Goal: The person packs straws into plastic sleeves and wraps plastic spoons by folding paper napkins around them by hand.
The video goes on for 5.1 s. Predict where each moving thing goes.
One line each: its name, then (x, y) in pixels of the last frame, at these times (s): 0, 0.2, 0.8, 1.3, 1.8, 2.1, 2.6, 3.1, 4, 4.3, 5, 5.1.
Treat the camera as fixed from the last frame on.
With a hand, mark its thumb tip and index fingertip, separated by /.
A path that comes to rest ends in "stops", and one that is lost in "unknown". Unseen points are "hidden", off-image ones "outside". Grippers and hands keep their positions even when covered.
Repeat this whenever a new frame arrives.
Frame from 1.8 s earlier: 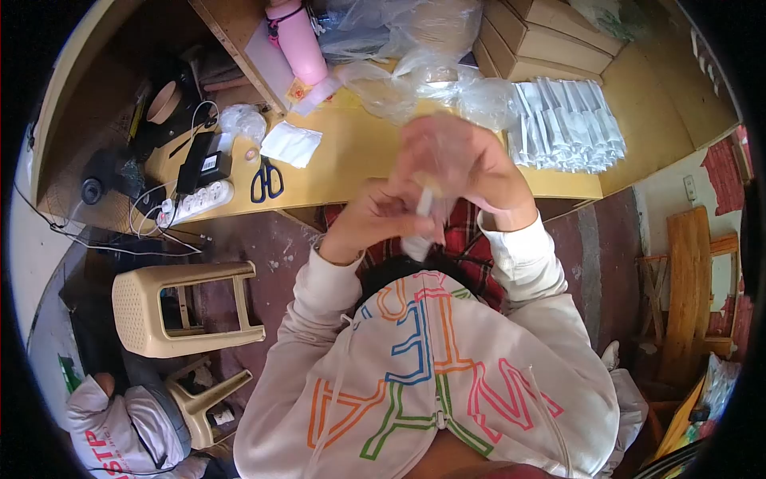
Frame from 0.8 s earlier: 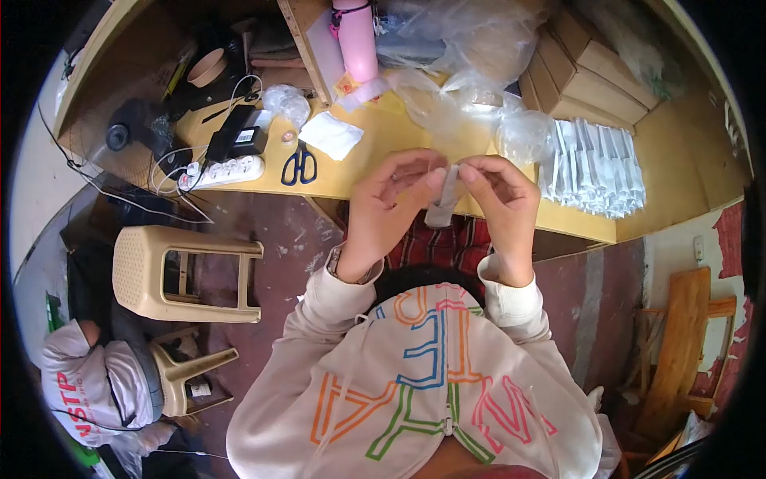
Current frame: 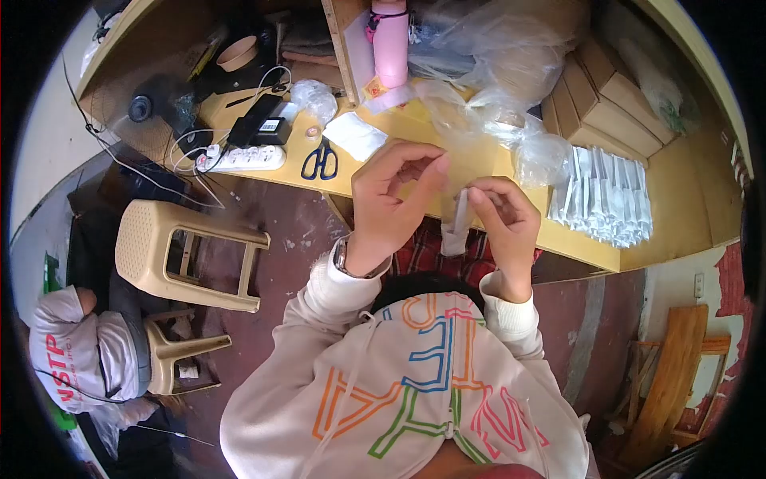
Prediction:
clear sleeve with napkin-wrapped spoon and straw: (457, 218) (459, 229) (464, 217) (464, 214) (464, 203) (462, 206) (460, 205) (462, 202) (472, 201) (490, 192) (479, 187) (477, 182)
left hand: (439, 167)/(440, 152) (443, 169)/(438, 141) (448, 186)/(451, 169) (458, 187)/(445, 154) (446, 185)/(466, 171) (456, 189)/(466, 173) (457, 187)/(458, 169) (454, 181)/(459, 165) (480, 170)/(480, 160) (423, 150)/(436, 111) (477, 244)/(493, 184) (472, 245)/(494, 190)
right hand: (471, 197)/(473, 182) (477, 197)/(491, 176) (488, 188)/(491, 175) (491, 191)/(495, 176) (496, 186)/(505, 168) (498, 184)/(504, 170) (493, 180)/(493, 168) (499, 177)/(498, 166) (474, 214)/(479, 183) (495, 199)/(501, 183) (478, 223)/(476, 222) (474, 220)/(475, 215)

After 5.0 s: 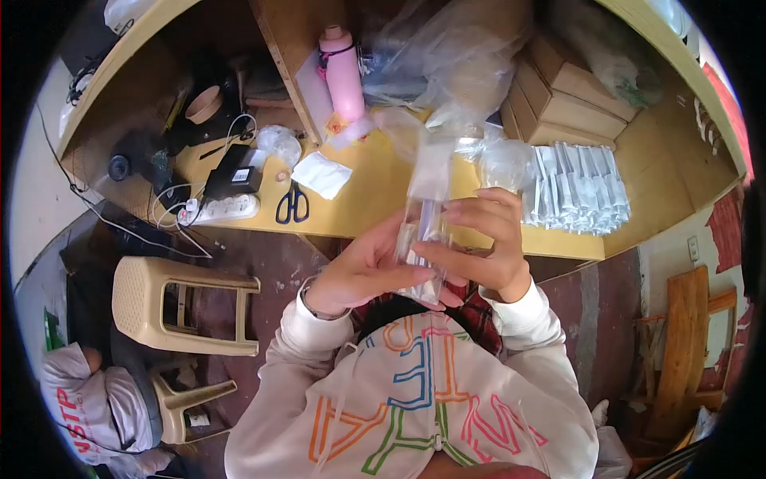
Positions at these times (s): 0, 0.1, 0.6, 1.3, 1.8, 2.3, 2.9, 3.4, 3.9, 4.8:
clear sleeve with napkin-wrapped spoon and straw: (426, 216) (424, 210) (389, 180) (389, 160) (404, 152) (441, 179) (443, 199) (438, 197) (432, 195) (437, 212)
left hand: (429, 271)/(441, 209) (424, 272)/(443, 214) (406, 237)/(399, 179) (407, 219)/(405, 173) (416, 219)/(417, 162) (440, 240)/(454, 186) (443, 245)/(455, 191) (440, 246)/(450, 189) (434, 246)/(443, 193) (425, 275)/(440, 225)
right hand: (434, 248)/(425, 250) (430, 246)/(425, 243) (635, 147)/(609, 105) (694, 114)/(688, 103) (685, 141)/(685, 137) (468, 223)/(466, 210) (467, 219)/(467, 209) (449, 210)/(459, 192) (445, 213)/(446, 194) (455, 223)/(479, 190)

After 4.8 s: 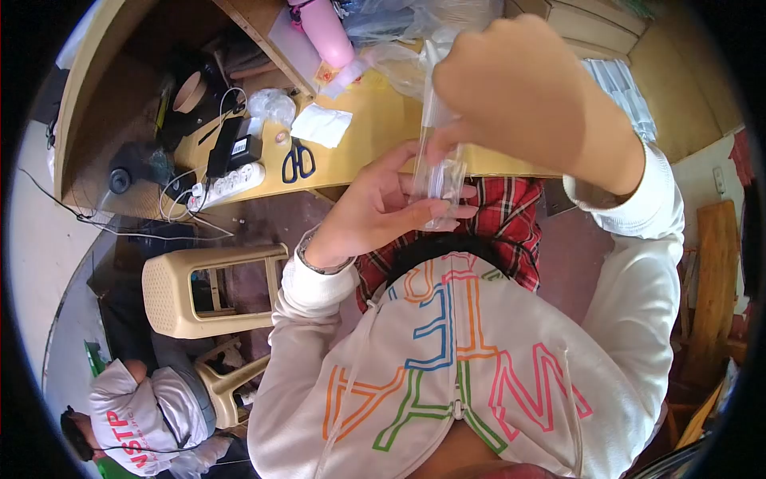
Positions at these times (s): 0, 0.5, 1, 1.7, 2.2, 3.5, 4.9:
clear sleeve with napkin-wrapped spoon and straw: (438, 132) (419, 122) (408, 118) (447, 110) (433, 116) (457, 130) (460, 125)
left hand: (437, 207)/(447, 148) (429, 195)/(441, 146) (426, 190)/(442, 135) (460, 187)/(471, 129) (446, 183)/(453, 134) (467, 199)/(475, 151) (460, 200)/(472, 152)
right hand: (460, 141)/(483, 100) (438, 204)/(413, 152) (474, 186)/(423, 121) (532, 157)/(456, 142) (494, 157)/(439, 132) (492, 146)/(474, 102) (541, 87)/(521, 34)

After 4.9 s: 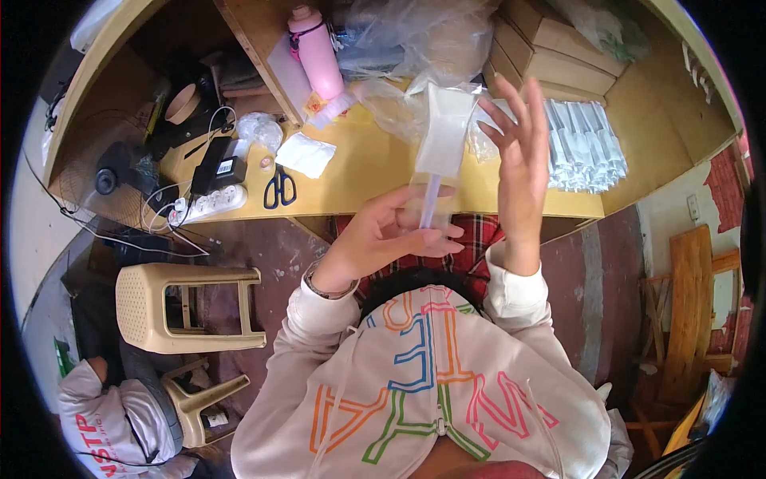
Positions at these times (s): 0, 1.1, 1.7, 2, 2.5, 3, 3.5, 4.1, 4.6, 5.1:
clear sleeve with napkin-wrapped spoon and straw: (438, 168) (450, 160) (485, 145) (433, 163) (423, 179) (447, 182) (614, 154) (589, 137) (607, 138) (607, 138)
left hand: (435, 236)/(447, 192) (395, 167)/(389, 134) (402, 70)/(402, 54) (356, 65)/(409, 91) (383, 144)/(397, 150) (396, 151)/(405, 152) (396, 162)/(400, 158) (369, 178)/(371, 173) (388, 185)/(389, 179) (392, 139)/(387, 118)
right hand: (514, 137)/(501, 87) (505, 158)/(493, 157) (510, 203)/(518, 191) (483, 229)/(483, 226) (476, 203)/(456, 193) (486, 202)/(475, 200) (619, 101)/(614, 99) (578, 93)/(577, 84) (520, 94)/(514, 87) (445, 104)/(441, 99)

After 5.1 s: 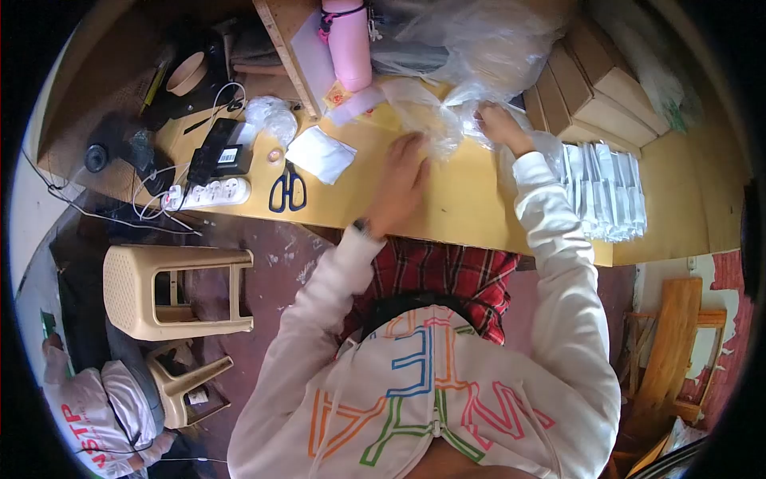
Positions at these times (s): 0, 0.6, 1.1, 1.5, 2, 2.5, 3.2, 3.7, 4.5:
loose clear plastic bag: (421, 114) (421, 114) (422, 121) (395, 162) (413, 233) (415, 232) (452, 205) (443, 214) (433, 201)
crumpled wad of plastic: (270, 119) (270, 119) (270, 119) (270, 119) (270, 119) (270, 119) (272, 116) (424, 247) (552, 217)
left hand: (427, 164)/(426, 139) (435, 156)/(431, 132) (416, 157)/(407, 132) (363, 156)/(337, 144) (399, 233)/(398, 213) (403, 243)/(421, 225) (272, 115)/(258, 102) (422, 257)/(423, 213) (216, 150)/(212, 126)
right hand: (481, 121)/(477, 115) (473, 117)/(475, 100) (451, 133)/(450, 109) (455, 178)/(442, 163) (423, 252)/(423, 214) (426, 256)/(433, 244) (469, 227)/(480, 200) (415, 274)/(433, 228) (545, 237)/(578, 216)

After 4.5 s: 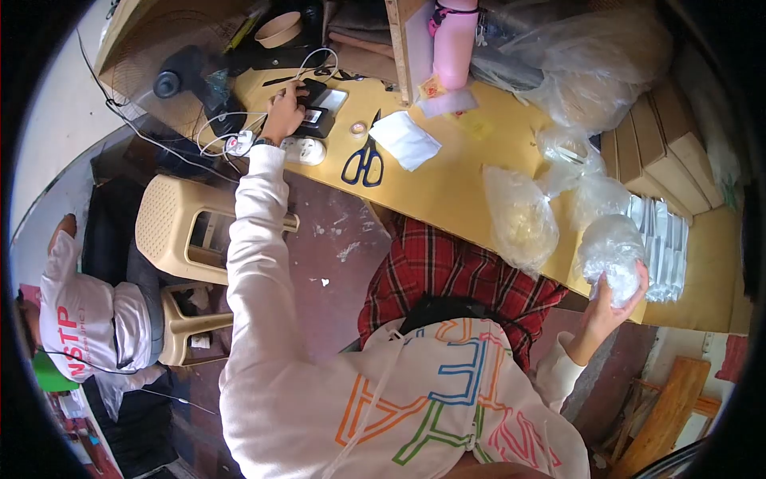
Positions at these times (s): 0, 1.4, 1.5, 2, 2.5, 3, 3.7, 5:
loose clear plastic bag: (521, 219) (521, 219) (521, 219) (538, 217) (489, 196) (504, 212) (504, 192) (475, 192)
crumpled wad of plastic: (612, 257) (506, 251) (511, 260) (553, 244) (495, 208) (525, 206) (509, 210) (492, 197)
yellow-printed plastic packet with pale strip: (445, 101) (445, 101) (445, 101) (445, 101) (445, 101) (445, 101) (445, 101) (482, 115)
left hand: (299, 107)/(301, 83) (515, 255)/(506, 212) (513, 256)/(506, 226) (502, 214)/(516, 191) (490, 251)/(502, 211) (499, 275)/(520, 227) (502, 259)/(527, 212) (464, 239)/(474, 191)
right hand: (602, 274)/(634, 263) (489, 277)/(533, 251) (494, 272)/(535, 253) (552, 243)/(570, 213) (494, 206)/(503, 189) (515, 201)/(536, 176) (508, 212)/(523, 191) (509, 92)/(508, 92)

